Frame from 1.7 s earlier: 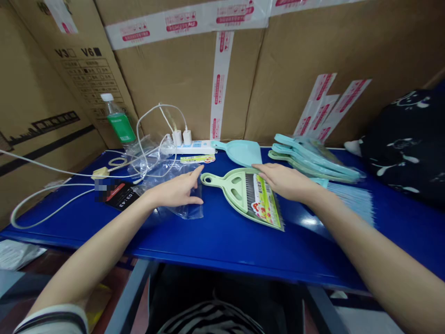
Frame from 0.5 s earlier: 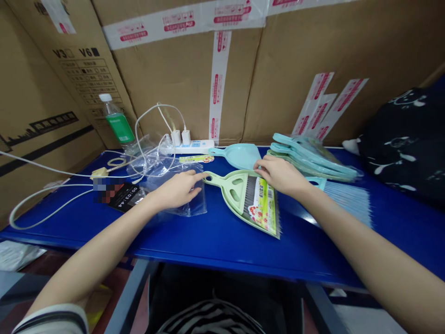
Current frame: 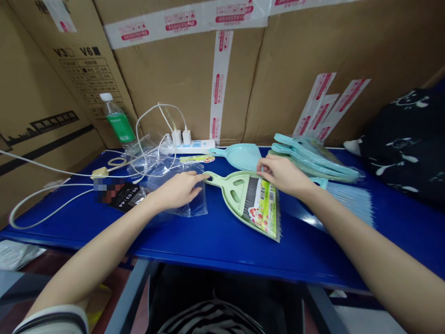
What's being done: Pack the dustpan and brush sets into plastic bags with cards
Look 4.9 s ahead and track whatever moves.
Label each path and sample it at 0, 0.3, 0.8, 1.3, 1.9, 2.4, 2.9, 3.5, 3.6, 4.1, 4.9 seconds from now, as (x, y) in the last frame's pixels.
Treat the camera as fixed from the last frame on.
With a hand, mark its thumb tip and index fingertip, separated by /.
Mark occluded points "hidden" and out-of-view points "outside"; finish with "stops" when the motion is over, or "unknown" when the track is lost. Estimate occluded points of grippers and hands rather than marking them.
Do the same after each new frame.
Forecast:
green dustpan and brush set with card: (248, 199) (245, 203) (245, 201) (249, 213) (245, 217) (241, 214) (239, 212) (234, 210) (232, 210) (230, 199) (226, 192)
clear plastic bag: (182, 193) (182, 193) (179, 190) (189, 196) (194, 196) (203, 199) (210, 200) (213, 203) (214, 203) (215, 198) (216, 194)
left hand: (199, 187)/(210, 176) (198, 185)/(209, 176) (183, 186)/(203, 180) (191, 197)/(210, 201) (199, 200)/(217, 203) (190, 172)/(192, 173) (183, 180)/(188, 187) (187, 185)/(188, 192) (185, 185)/(188, 191) (181, 184)/(184, 191) (177, 186)/(180, 193)
right hand: (260, 171)/(257, 176) (259, 178)/(258, 184) (257, 171)/(249, 177) (251, 175)/(247, 185) (248, 177)/(244, 188) (249, 177)/(243, 186) (249, 174)/(244, 183) (244, 174)/(247, 181) (243, 173)/(247, 182) (246, 169)/(239, 168) (245, 179)/(238, 161)

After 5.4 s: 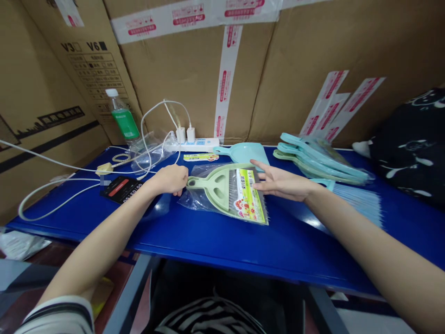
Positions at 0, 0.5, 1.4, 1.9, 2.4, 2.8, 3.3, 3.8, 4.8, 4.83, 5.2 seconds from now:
left hand: (180, 183)/(184, 190) (180, 183)/(183, 189) (179, 181)/(182, 188) (179, 180)/(183, 187) (181, 179)/(184, 187) (182, 180)/(184, 187) (180, 181)/(182, 188) (179, 180)/(181, 186) (177, 174)/(179, 180) stops
right hand: (247, 186)/(249, 159) (247, 177)/(247, 161) (248, 183)/(248, 159) (247, 178)/(244, 162) (243, 177)/(243, 168) (243, 177)/(235, 169) (252, 180)/(245, 153) (254, 182)/(250, 153) (251, 177)/(246, 165) (251, 179)/(246, 165) (253, 183)/(246, 168)

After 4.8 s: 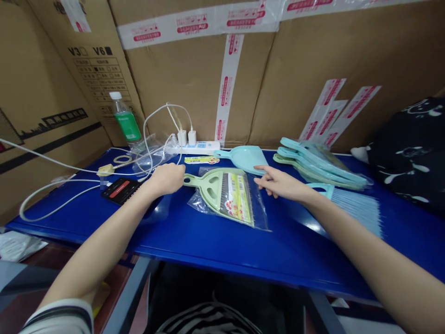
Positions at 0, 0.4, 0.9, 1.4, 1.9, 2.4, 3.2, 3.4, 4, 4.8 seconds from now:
left hand: (178, 177)/(180, 182) (179, 177)/(180, 185) (172, 176)/(172, 181) (192, 192)/(178, 202) (189, 210)/(183, 217) (187, 205)/(176, 210) (181, 188)/(184, 180) (180, 187)/(185, 179) (187, 194)/(205, 189) (201, 188)/(196, 192)
right hand: (252, 182)/(247, 168) (253, 186)/(247, 171) (252, 187)/(245, 169) (253, 187)/(236, 172) (252, 187)/(233, 173) (252, 187)/(240, 176) (248, 190)/(243, 181) (248, 187)/(243, 179) (245, 178)/(235, 177) (253, 178)/(241, 181)

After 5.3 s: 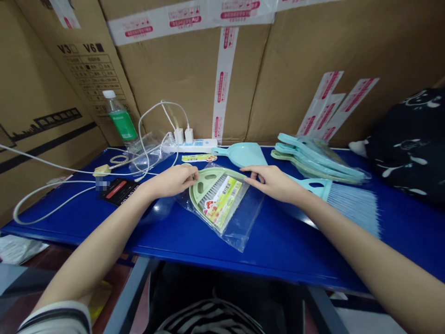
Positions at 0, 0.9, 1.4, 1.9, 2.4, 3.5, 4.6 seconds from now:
green dustpan and brush set with card: (214, 193) (223, 188) (223, 189) (222, 189) (224, 189) (227, 187) (226, 186)
left hand: (193, 182)/(195, 185) (214, 220)/(225, 215) (211, 215)/(212, 221) (206, 216)/(206, 225) (191, 217)/(204, 222) (190, 210)/(203, 215) (207, 208)/(206, 213)
right hand: (244, 178)/(237, 172) (252, 212)/(241, 171) (246, 213)/(240, 174) (243, 211)/(239, 172) (249, 215)/(238, 173) (249, 213)/(235, 172) (230, 213)/(244, 213)

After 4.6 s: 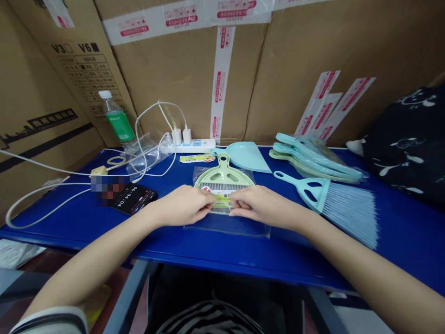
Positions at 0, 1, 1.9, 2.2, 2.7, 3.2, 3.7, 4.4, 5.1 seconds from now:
clear plastic bag: (226, 201) (226, 201) (225, 195) stops
left hand: (205, 209)/(204, 215) (217, 236)/(212, 220) (204, 214)/(207, 218) (204, 210)/(207, 219) (202, 209)/(200, 216) (203, 204)/(199, 214) (203, 204)/(198, 212) (201, 200)/(203, 207) (203, 200)/(204, 207)
right hand: (228, 214)/(242, 214) (237, 213)/(239, 220) (234, 213)/(245, 225) (234, 213)/(245, 223) (229, 221)/(235, 219) (246, 220)/(242, 218) (249, 210)/(249, 219) (247, 206)/(243, 206) (244, 204)/(233, 197)

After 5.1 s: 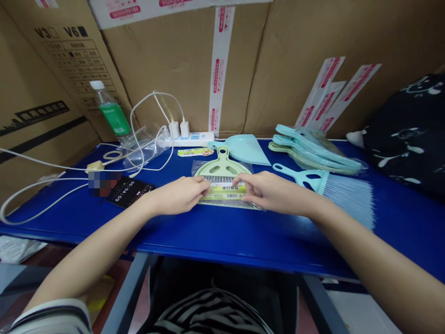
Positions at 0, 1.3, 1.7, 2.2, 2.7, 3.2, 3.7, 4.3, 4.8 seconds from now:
left hand: (201, 194)/(202, 201) (201, 193)/(202, 200) (201, 192)/(202, 200) (204, 191)/(202, 197) (202, 190)/(202, 194) (200, 188)/(205, 185) (201, 186)/(208, 185) (204, 191)/(218, 193) (204, 190)/(221, 190)
right hand: (242, 197)/(231, 190) (244, 193)/(234, 192) (249, 190)/(235, 189) (247, 190)/(234, 190) (248, 191)/(234, 189) (247, 192)/(235, 189) (247, 193)/(238, 187) (252, 189)/(236, 189) (249, 189)/(228, 191)

